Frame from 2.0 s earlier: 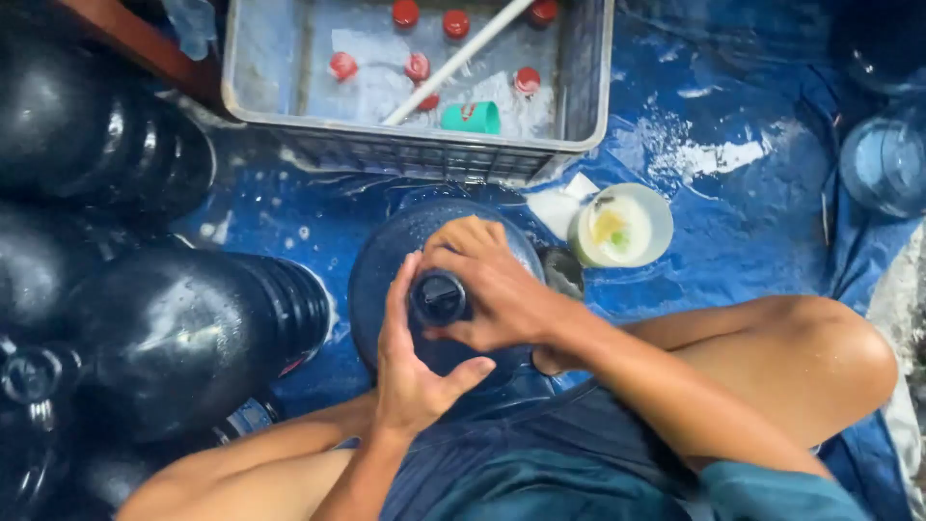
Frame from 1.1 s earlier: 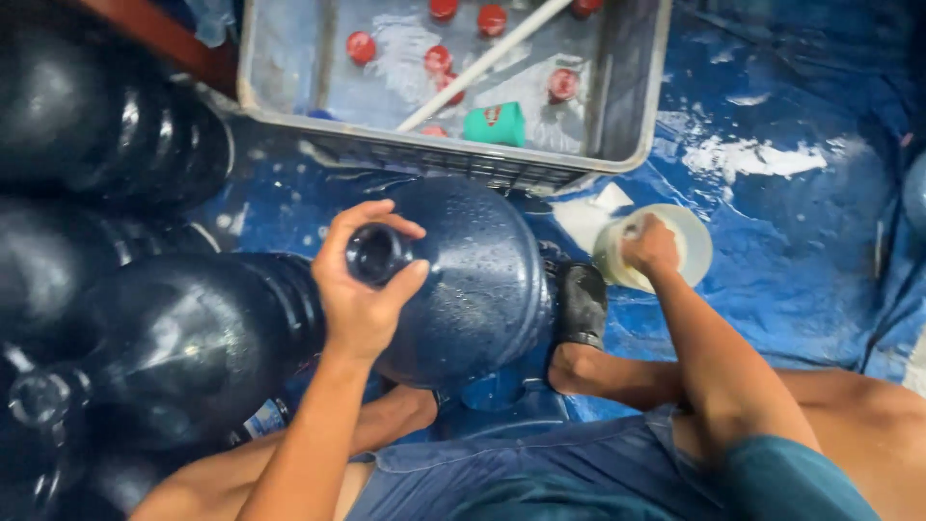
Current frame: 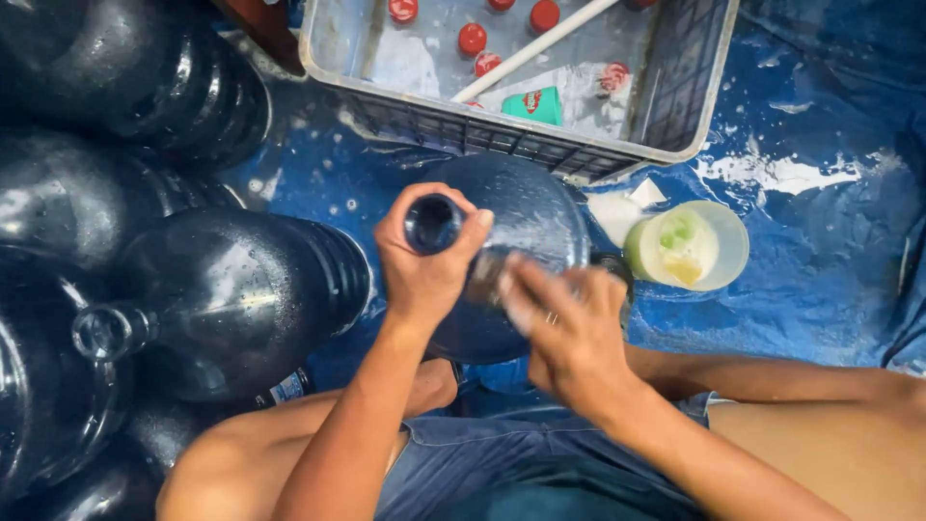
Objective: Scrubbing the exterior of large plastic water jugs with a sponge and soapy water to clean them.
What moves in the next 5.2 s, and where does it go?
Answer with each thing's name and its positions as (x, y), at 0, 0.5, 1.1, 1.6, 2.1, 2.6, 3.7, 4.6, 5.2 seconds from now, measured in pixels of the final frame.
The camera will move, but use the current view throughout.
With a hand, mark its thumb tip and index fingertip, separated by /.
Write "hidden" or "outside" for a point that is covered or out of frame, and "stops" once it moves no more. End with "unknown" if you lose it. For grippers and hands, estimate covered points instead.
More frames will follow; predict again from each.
large blue plastic water jug: (489, 258) (483, 263) (488, 279) (477, 270) (471, 267) (467, 258) (476, 262) (479, 275) (487, 286)
soapy grey-brown sponge: (498, 281) (535, 312) (515, 262) (497, 322) (571, 278) (536, 288) (538, 282) (490, 354) (481, 293)
left hand: (490, 215)/(464, 209) (458, 224)/(437, 211) (486, 246)/(465, 238) (468, 238)/(446, 227) (449, 221)/(426, 213) (426, 199)/(408, 192) (415, 246)/(389, 220) (429, 261)/(408, 236) (466, 258)/(445, 221)
right hand: (534, 317)/(494, 277) (562, 345)/(538, 314) (555, 293)/(510, 258) (545, 340)/(486, 321) (578, 305)/(569, 283) (552, 318)/(536, 281) (559, 317)/(530, 281) (543, 362)/(492, 347) (523, 312)/(462, 291)

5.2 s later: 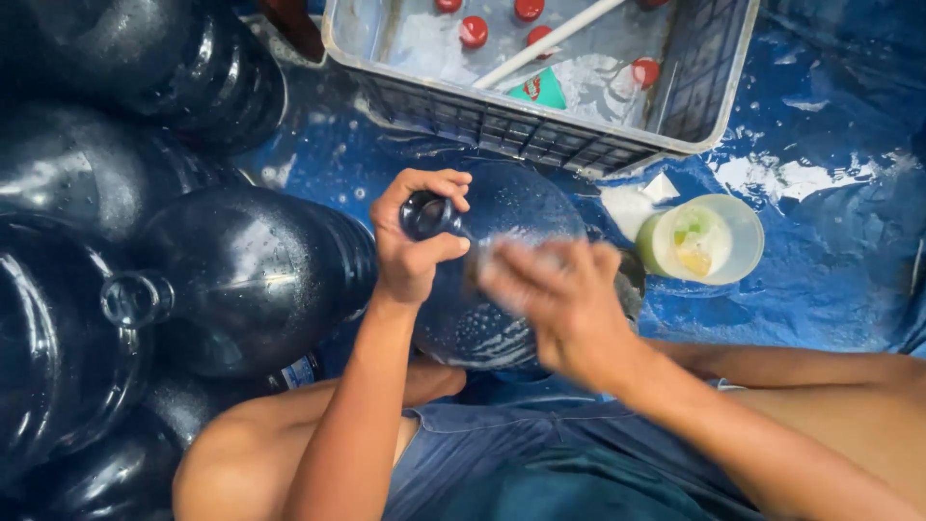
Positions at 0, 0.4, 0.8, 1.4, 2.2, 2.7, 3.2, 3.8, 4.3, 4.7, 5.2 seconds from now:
large blue plastic water jug: (495, 266) (492, 270) (488, 276) (485, 268) (476, 272) (469, 275) (473, 272) (503, 278) (497, 276) (493, 281) (484, 269)
soapy grey-brown sponge: (491, 271) (484, 289) (505, 273) (487, 328) (505, 347) (559, 281) (516, 310) (541, 222) (499, 296) (543, 245) (520, 322)
left hand: (475, 238)/(455, 201) (469, 252)/(451, 211) (461, 259)/(447, 214) (436, 208)/(408, 181) (416, 204)/(390, 183) (407, 211)/(378, 185) (427, 221)/(396, 192) (495, 268)/(471, 240) (484, 266)/(473, 234) (480, 245)/(477, 205) (437, 207)/(425, 197)
right hand: (532, 290)/(472, 267) (536, 313)/(473, 288) (556, 298)/(499, 269) (545, 342)/(478, 325) (537, 371)/(506, 353) (555, 302)/(553, 278) (557, 335)/(516, 311) (575, 254)/(536, 211) (552, 316)/(495, 290) (581, 281)/(543, 239) (556, 361)/(518, 331)

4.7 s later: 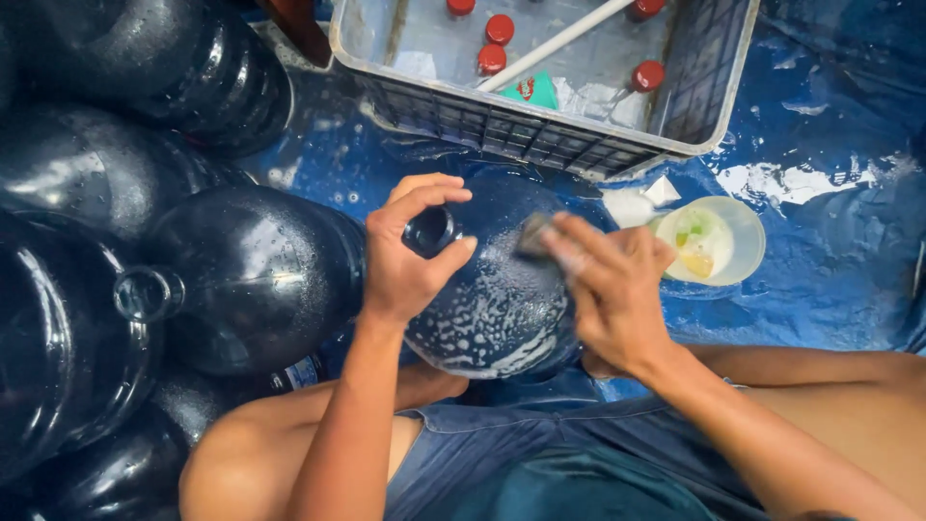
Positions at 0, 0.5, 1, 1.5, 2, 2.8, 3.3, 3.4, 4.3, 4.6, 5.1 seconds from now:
large blue plastic water jug: (491, 275) (481, 264) (476, 264) (472, 262) (484, 269) (497, 268) (507, 259) (506, 256) (493, 249) (491, 244) (485, 237)
soapy grey-brown sponge: (540, 239) (519, 316) (544, 301) (560, 266) (495, 343) (539, 216) (507, 321) (544, 280) (519, 328) (529, 296) (502, 324)
left hand: (477, 240)/(473, 200) (433, 202)/(421, 193) (418, 203)/(404, 194) (412, 201)/(396, 189) (429, 239)/(416, 219) (467, 276)/(495, 223) (475, 232)/(460, 178) (472, 215)/(451, 169) (417, 189)/(408, 187) (403, 187)/(396, 185) (369, 188)/(358, 183)
right hand: (578, 274)/(540, 232) (555, 354)/(517, 325) (567, 334)/(542, 302) (563, 299)/(556, 267) (544, 373)/(501, 343) (571, 267)/(539, 214) (555, 360)/(514, 320) (578, 325)/(540, 281) (546, 362)/(520, 330) (544, 324)/(525, 301) (526, 349)/(507, 333)

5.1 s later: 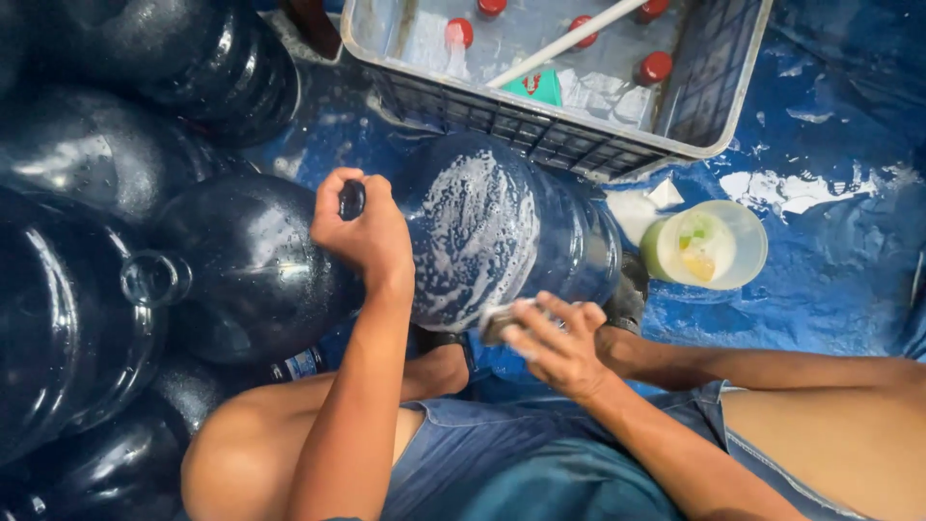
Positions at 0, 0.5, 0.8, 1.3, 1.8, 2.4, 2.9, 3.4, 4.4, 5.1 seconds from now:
large blue plastic water jug: (488, 236) (496, 264) (502, 268) (491, 266) (483, 259) (482, 257) (476, 254) (487, 253) (521, 270) (509, 275)
soapy grey-brown sponge: (502, 323) (535, 219) (518, 207) (505, 269) (570, 232) (515, 322) (567, 247) (483, 328) (572, 213) (527, 254)
left hand: (375, 183)/(365, 178) (467, 201)/(457, 198) (470, 203)/(464, 201) (453, 198)/(424, 155) (432, 177)/(396, 163) (412, 176)/(378, 166) (407, 173)/(371, 170) (402, 168)/(367, 167) (516, 251)/(491, 223) (501, 243)/(481, 217)
right hand: (525, 348)/(506, 332) (560, 252)/(530, 214) (556, 239)/(516, 196) (549, 300)/(501, 265) (579, 266)/(569, 230) (537, 351)/(521, 323) (565, 278)/(568, 244) (513, 356)/(480, 333) (601, 252)/(570, 203) (568, 293)/(525, 257)

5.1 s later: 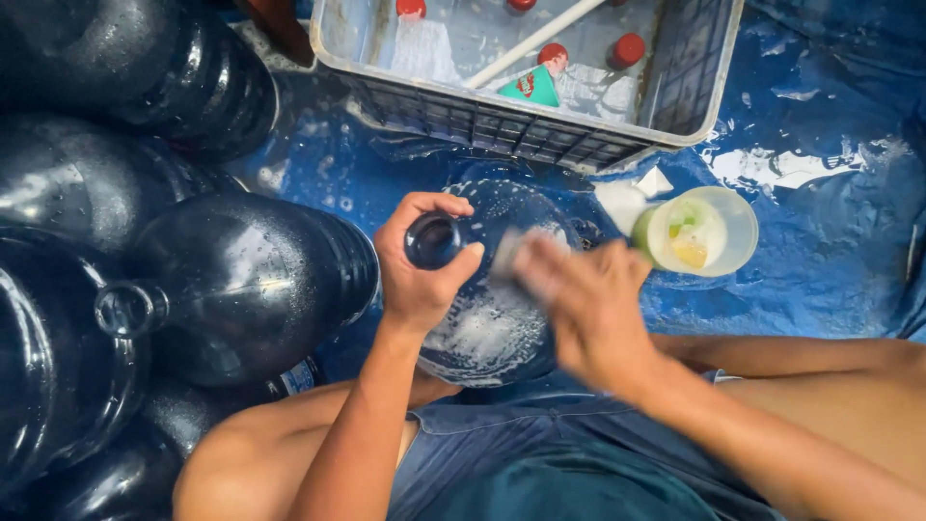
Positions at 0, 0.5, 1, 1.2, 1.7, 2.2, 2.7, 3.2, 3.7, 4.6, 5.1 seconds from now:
large blue plastic water jug: (495, 279) (486, 271) (468, 262) (471, 254) (476, 248) (473, 247) (487, 247) (482, 265) (471, 265) (470, 266) (462, 270)
soapy grey-brown sponge: (514, 256) (500, 330) (560, 248) (498, 345) (505, 325) (517, 237) (458, 340) (474, 337) (525, 315) (514, 329) (541, 255)
left hand: (485, 246)/(463, 221) (435, 216)/(413, 206) (405, 199)/(382, 196) (390, 189)/(366, 187) (380, 173)/(357, 185) (393, 165)/(373, 191) (412, 179)/(388, 194) (444, 197)/(412, 195) (420, 204)/(390, 197) (417, 202)/(389, 190) (425, 208)/(394, 196)
right hand: (557, 293)/(511, 259) (540, 347)/(506, 327) (567, 285)/(553, 248) (528, 373)/(498, 346) (533, 342)/(505, 327) (542, 287)/(516, 234) (492, 364)/(442, 343) (529, 352)/(467, 334) (542, 356)/(522, 320) (539, 355)/(513, 329) (552, 284)/(549, 254)

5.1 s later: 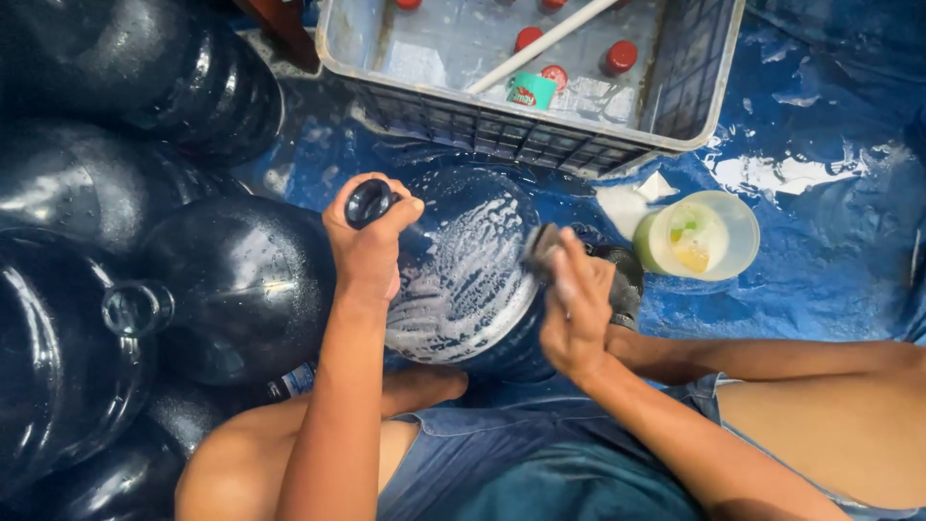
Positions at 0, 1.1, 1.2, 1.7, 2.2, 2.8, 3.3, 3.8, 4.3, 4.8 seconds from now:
soapy grey-brown sponge: (543, 252) (508, 270) (484, 335) (546, 242) (444, 277) (458, 271) (535, 238) (470, 322) (532, 245) (486, 300)
left hand: (427, 206)/(397, 196) (413, 230)/(386, 208) (409, 228)/(383, 205) (424, 234)/(400, 208) (431, 236)/(405, 208) (431, 227)/(400, 195) (412, 220)/(379, 202) (405, 210)/(371, 189) (411, 236)/(380, 208) (414, 231)/(386, 204)
right hand: (553, 281)/(549, 251) (544, 304)/(509, 269) (530, 357)/(486, 335) (569, 275)/(546, 239) (507, 298)/(438, 273) (515, 290)/(451, 260) (551, 267)/(542, 232) (511, 364)/(474, 328) (572, 273)/(534, 243) (536, 328)/(485, 303)

